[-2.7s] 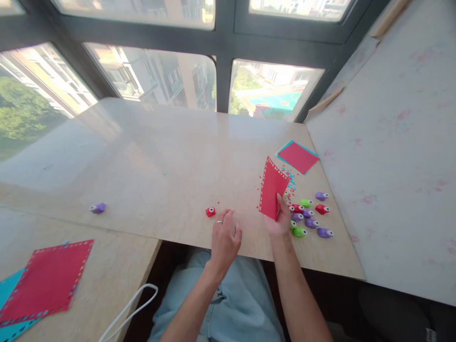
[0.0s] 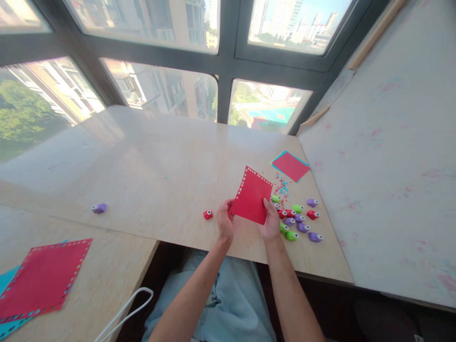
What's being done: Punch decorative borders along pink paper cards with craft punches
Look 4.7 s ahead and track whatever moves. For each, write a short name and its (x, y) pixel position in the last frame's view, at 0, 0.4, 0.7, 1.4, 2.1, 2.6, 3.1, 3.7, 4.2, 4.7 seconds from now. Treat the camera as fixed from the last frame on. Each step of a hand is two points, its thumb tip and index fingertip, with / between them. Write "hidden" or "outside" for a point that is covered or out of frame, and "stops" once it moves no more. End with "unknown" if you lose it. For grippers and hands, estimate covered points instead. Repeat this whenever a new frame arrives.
pink paper card with two punched edges: (252, 196) (241, 207) (243, 212) (245, 224) (238, 219) (224, 205) (218, 224) (161, 236) (172, 232) (174, 231)
left hand: (225, 202)/(235, 201) (225, 215)/(228, 211) (230, 216)/(230, 213) (232, 223)/(233, 218) (227, 221)/(225, 212) (228, 221)/(225, 208) (212, 224)/(216, 213) (158, 247)/(155, 240) (176, 242)/(173, 237) (179, 243)/(176, 238)
right hand: (263, 199)/(261, 193) (256, 205)/(254, 199) (261, 207)/(256, 201) (263, 214)/(258, 208) (276, 213)/(259, 210) (243, 226)/(242, 217) (240, 228)/(237, 220) (225, 221)/(225, 208) (230, 224)/(229, 211) (225, 229)/(227, 214)

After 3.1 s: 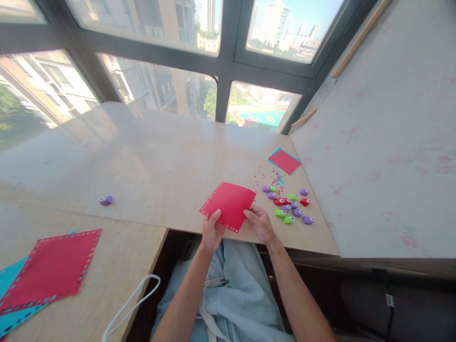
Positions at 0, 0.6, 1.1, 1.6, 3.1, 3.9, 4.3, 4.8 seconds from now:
pink paper card with two punched edges: (229, 205) (178, 220) (189, 215) (190, 214) (191, 215) (217, 214) (222, 207) (222, 207)
red craft punch: (214, 204) (214, 204) (214, 204) (214, 204) (245, 200) (267, 201) stops
left hand: (221, 208)/(222, 201) (170, 232)/(166, 226) (188, 226)/(184, 223) (191, 226)/(187, 224) (192, 226)/(188, 225) (217, 230)/(215, 229) (226, 233)/(224, 233) (226, 221)/(225, 220)
right hand: (245, 211)/(241, 206) (231, 207)/(230, 196) (237, 207)/(235, 196) (233, 211)/(234, 199) (245, 201)/(240, 197) (262, 211)/(266, 199) (252, 209)/(276, 199) (262, 212)/(277, 202)

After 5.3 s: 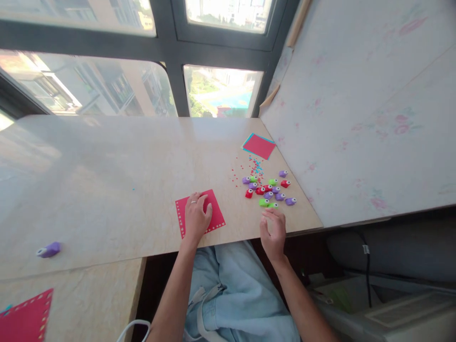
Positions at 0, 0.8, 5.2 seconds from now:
green craft punch: (274, 205) (270, 206) (234, 209)
left hand: (210, 204)/(210, 196) (209, 208)/(213, 206) unknown
right hand: (265, 220)/(262, 214) (268, 209)/(272, 202) (241, 212)/(236, 208)

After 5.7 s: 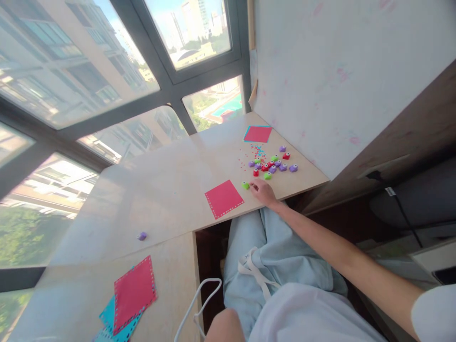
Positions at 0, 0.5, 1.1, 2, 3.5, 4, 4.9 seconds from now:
purple craft punch: (142, 236) (142, 236) (142, 236) (180, 218) (198, 208) stops
right hand: (252, 187)/(249, 186) (252, 186)/(249, 187) (251, 191)/(250, 190) (249, 194)/(246, 193) (222, 206)/(213, 207) stops

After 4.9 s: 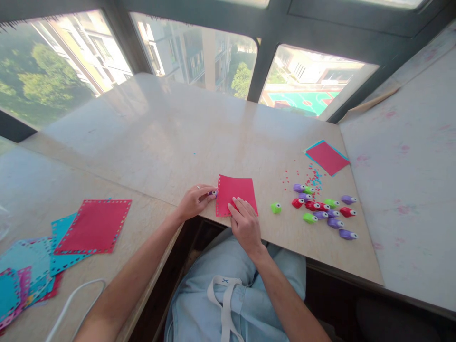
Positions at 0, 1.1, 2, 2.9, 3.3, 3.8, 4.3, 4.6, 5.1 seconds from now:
purple craft punch: (212, 195) (213, 191) (214, 193) (234, 194) (232, 194) (228, 194) (319, 225) (361, 240) (369, 251)
left hand: (215, 196)/(218, 190) (211, 194)/(215, 188) (215, 196)/(217, 191) (207, 190)/(213, 183) (233, 197)/(235, 184) (234, 196)/(237, 187) (332, 217)/(335, 226) (388, 257)/(380, 243) (373, 269)/(372, 266)

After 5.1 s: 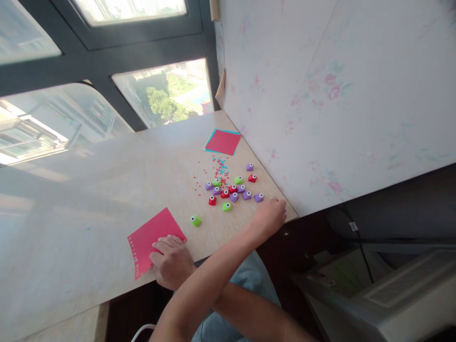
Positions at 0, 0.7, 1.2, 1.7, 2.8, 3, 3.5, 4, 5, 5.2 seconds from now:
pink paper card with two punched edges: (156, 241) (160, 236) (156, 232) (153, 236) (161, 233) (161, 234) (164, 232) (162, 236) stops
green craft punch: (196, 221) (196, 221) (196, 221) (196, 221) (196, 221) (196, 221) (196, 221) (195, 218) (192, 211) (190, 212)
purple craft punch: (273, 205) (287, 209) stops
left hand: (285, 214)/(285, 212) (297, 229)/(293, 218) (190, 275)/(192, 267) (126, 264)/(141, 254) (148, 241)/(150, 245) (147, 242)/(150, 249) (148, 242)/(155, 240) (147, 248)/(154, 239) (138, 247)/(150, 239) (139, 246)/(152, 240)
right hand: (154, 263)/(146, 262) (156, 256)/(153, 253) (162, 251)/(151, 248) (163, 253)/(151, 250) (159, 263)/(148, 274) (160, 263)/(149, 274) (171, 253)/(158, 257) (192, 221)/(191, 214) (190, 215)/(190, 208) (188, 217)/(189, 208)

